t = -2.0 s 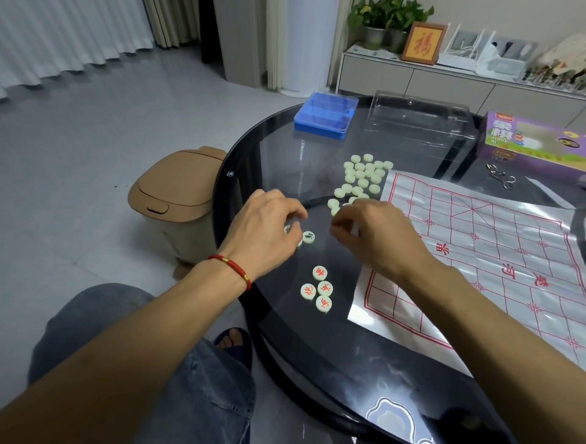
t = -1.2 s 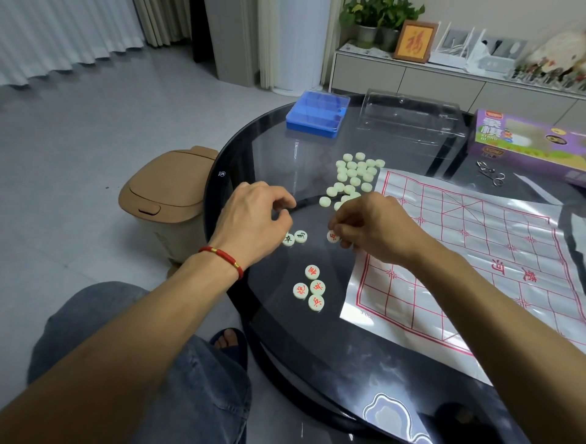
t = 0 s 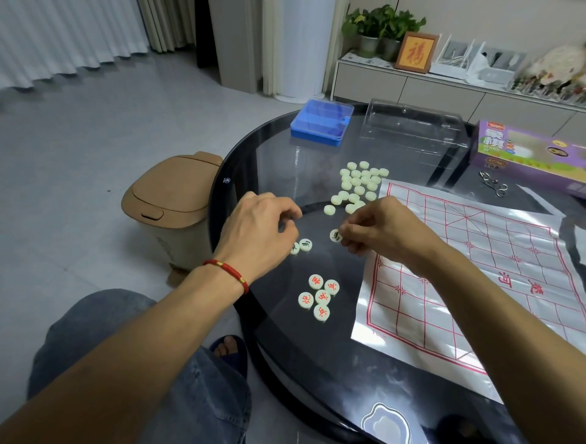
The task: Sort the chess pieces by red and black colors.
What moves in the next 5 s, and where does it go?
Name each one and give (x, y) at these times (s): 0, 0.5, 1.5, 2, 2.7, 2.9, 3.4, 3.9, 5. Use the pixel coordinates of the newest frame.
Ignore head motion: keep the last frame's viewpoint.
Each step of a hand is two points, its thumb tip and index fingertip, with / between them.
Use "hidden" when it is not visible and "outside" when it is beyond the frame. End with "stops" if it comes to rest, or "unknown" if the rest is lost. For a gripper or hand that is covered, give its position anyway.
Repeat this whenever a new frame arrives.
pale round chess piece, red character: hidden hidden hidden hidden hidden hidden (332, 219) (297, 271) (299, 283)
pale round chess piece, black character: (305, 244) (305, 244) (300, 212) stops
pale round chess piece, black character: (294, 248) (294, 248) (290, 215) stops
pale round chess piece, black character: hidden (287, 237) (283, 204) stops
pale round chess piece, black character: hidden (276, 243) (278, 210) hidden hidden hidden hidden (282, 213) (282, 213)
pale round chess piece, black character: (336, 235) (309, 232) (298, 223) stops
pale round chess piece, black character: hidden hidden (329, 209) (314, 198) (280, 224) stops
left hand: (290, 216)/(300, 209) (262, 217)/(268, 206) (290, 219)/(286, 192) (304, 197)/(309, 190) (274, 218)/(286, 220) (272, 214)/(285, 218) (332, 220)/(329, 210) (299, 266)/(299, 265) (288, 231)/(288, 229)
right hand: (344, 228)/(345, 238) (311, 225)/(319, 230) (330, 204)/(331, 197) (320, 193)/(320, 197) (355, 215)/(371, 213) (356, 211)/(369, 214) (332, 213)/(333, 227) (349, 208)/(348, 200) (346, 205)/(348, 210)

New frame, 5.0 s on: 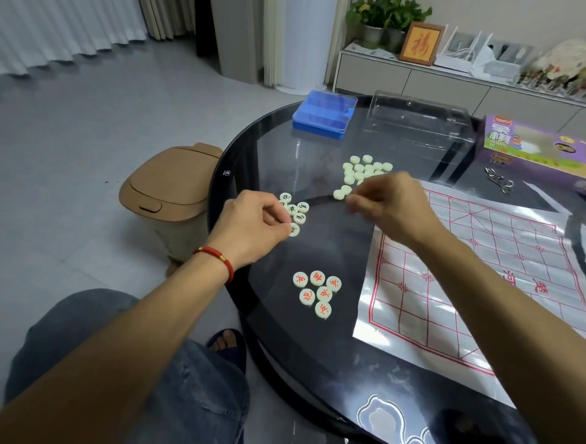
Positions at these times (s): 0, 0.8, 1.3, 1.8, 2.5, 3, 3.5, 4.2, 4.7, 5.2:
pale round chess piece, red character: hidden hidden hidden hidden hidden hidden (319, 210) (301, 241) (282, 276) (289, 287)
pale round chess piece, black character: (293, 229) (280, 202) stops
pale round chess piece, black character: hidden (344, 218) (290, 212) (271, 210) stops
pale round chess piece, black character: hidden hidden hidden hidden (308, 218) (265, 218) hidden hidden (267, 215) (267, 215)
left hand: (289, 227)/(289, 225) (271, 205)/(275, 211) (288, 212)/(287, 208) (262, 205)/(268, 210) (308, 217)/(305, 213) (260, 208)/(268, 211) (264, 200)/(270, 205) (306, 240)/(299, 235) (283, 266)/(286, 271) (291, 246)/(298, 244)
right hand: (349, 200)/(351, 206) (353, 211)/(349, 216) (338, 195)/(339, 199) (331, 213)/(335, 210) (328, 206)/(328, 210) (351, 190)/(353, 192) (322, 203)/(321, 208) (321, 225)/(321, 230) (353, 203)/(358, 203) (339, 209)/(337, 215)

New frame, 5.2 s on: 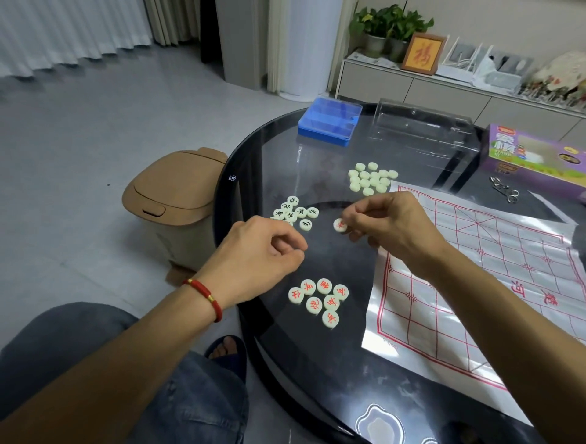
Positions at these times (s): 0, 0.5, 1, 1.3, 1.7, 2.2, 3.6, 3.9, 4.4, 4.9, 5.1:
pale round chess piece, red character: (341, 225) (299, 259) (298, 274) (302, 280) stops
pale round chess piece, red character: hidden hidden hidden hidden hidden hidden hidden hidden hidden (322, 232) (337, 262)
pale round chess piece, black character: hidden hidden hidden (352, 221) (334, 233) (321, 225) stops
left hand: (299, 253)/(306, 251) (301, 251)/(304, 254) (300, 263)/(307, 262) (297, 253)/(306, 250) (299, 237)/(308, 231) (282, 228)/(301, 224) (283, 262)/(288, 269) (290, 263)/(290, 272) (293, 245)/(300, 249) (322, 219)/(318, 220) (306, 225)/(313, 224)
right hand: (347, 216)/(344, 222) (368, 207)/(366, 208) (367, 214)/(371, 215) (359, 214)/(355, 210) (338, 224)/(333, 225) (366, 199)/(359, 203) (356, 198)/(359, 199) (356, 200)/(362, 187) (353, 202)/(357, 203) (324, 220)/(323, 231) (334, 254)/(334, 256)

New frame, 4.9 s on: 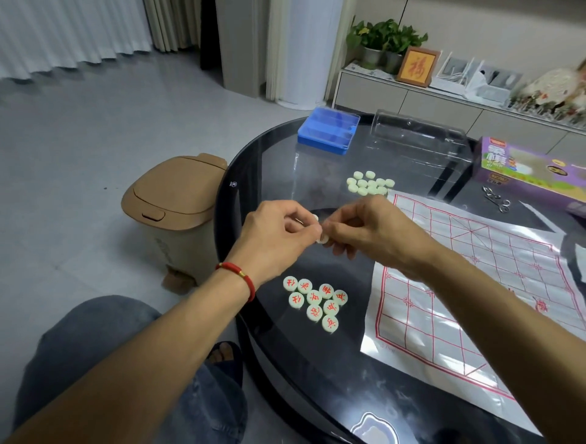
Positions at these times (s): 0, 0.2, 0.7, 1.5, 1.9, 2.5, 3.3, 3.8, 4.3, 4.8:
pale round chess piece, red character: (323, 238) (337, 268) (338, 282) stops
pale round chess piece, red character: hidden hidden hidden hidden (342, 243) (320, 279) stops
pale round chess piece, red character: hidden hidden hidden hidden hidden hidden (340, 219) (309, 251) (305, 264) (304, 271)
left hand: (323, 226)/(319, 226) (307, 231)/(314, 230) (316, 229)/(321, 220) (306, 225)/(314, 215) (304, 226)/(311, 217) (298, 222)/(309, 214) (300, 226)/(310, 216) (307, 247)/(309, 242) (302, 259)/(305, 258) (298, 251)/(304, 254)
right hand: (325, 226)/(323, 237) (334, 260)/(333, 262) (383, 203)/(384, 205) (360, 219)/(364, 222) (341, 237)/(340, 241) (374, 205)/(366, 202) (347, 215)/(343, 216) (325, 229)/(328, 229) (370, 204)/(357, 188) (352, 218)/(349, 215)

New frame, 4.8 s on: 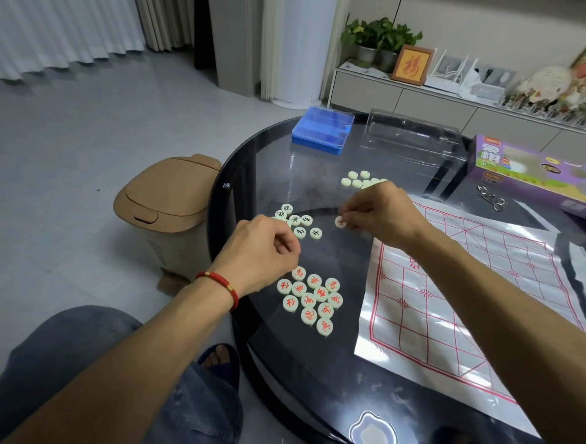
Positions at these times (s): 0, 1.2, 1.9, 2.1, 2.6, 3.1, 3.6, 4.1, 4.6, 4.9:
pale round chess piece, red character: (341, 222) (324, 273) stops
pale round chess piece, red character: hidden hidden hidden hidden hidden hidden (305, 228) (282, 259) (291, 269) (290, 267)
pale round chess piece, black character: hidden hidden (308, 222) (267, 209) (266, 216) stops
left hand: (292, 254)/(298, 256) (285, 224)/(297, 219) (304, 221)/(302, 213) (263, 207)/(264, 206) (251, 206)/(263, 209) (258, 204)/(266, 177) (307, 225)/(303, 217) (282, 250)/(286, 250) (291, 256)/(296, 260) (290, 238)/(298, 238)
right hand: (346, 219)/(344, 216) (359, 202)/(366, 201) (313, 213)/(311, 216) (328, 198)/(326, 205) (394, 193)/(387, 186) (357, 211)/(359, 208) (313, 223)/(310, 228) (357, 189)/(361, 180) (352, 215)/(353, 212) (350, 214)/(347, 221)

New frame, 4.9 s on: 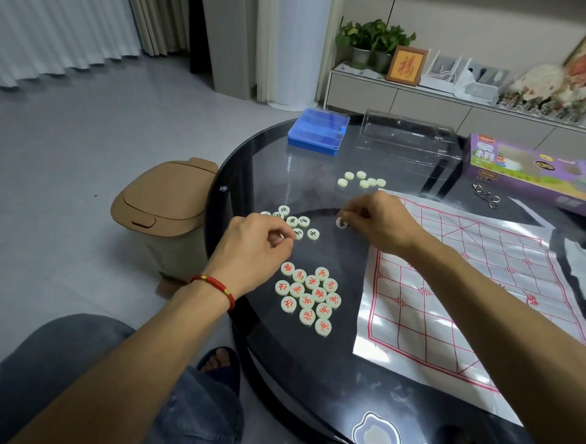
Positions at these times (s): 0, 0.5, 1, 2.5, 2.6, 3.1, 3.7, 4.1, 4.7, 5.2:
pale round chess piece, black character: (342, 222) (280, 231) (257, 225) hidden hidden hidden hidden hidden hidden hidden
pale round chess piece, black character: hidden hidden hidden hidden hidden hidden hidden (319, 218) (264, 244) (273, 239)
left hand: (287, 239)/(295, 239) (277, 223)/(277, 225) (245, 216)/(255, 223) (286, 209)/(298, 205) (285, 209)/(297, 205) (284, 208)/(297, 203) (284, 205)/(297, 199) (315, 214)/(314, 206) (260, 237)/(265, 240) (263, 227)/(272, 232)
right hand: (346, 214)/(344, 222) (336, 203)/(334, 211) (342, 193)/(344, 189) (333, 259)/(326, 258) (335, 263)/(327, 261) (372, 204)/(371, 215) (352, 214)/(355, 211) (326, 210)/(322, 218) (374, 200)/(368, 203) (369, 192)/(367, 180)

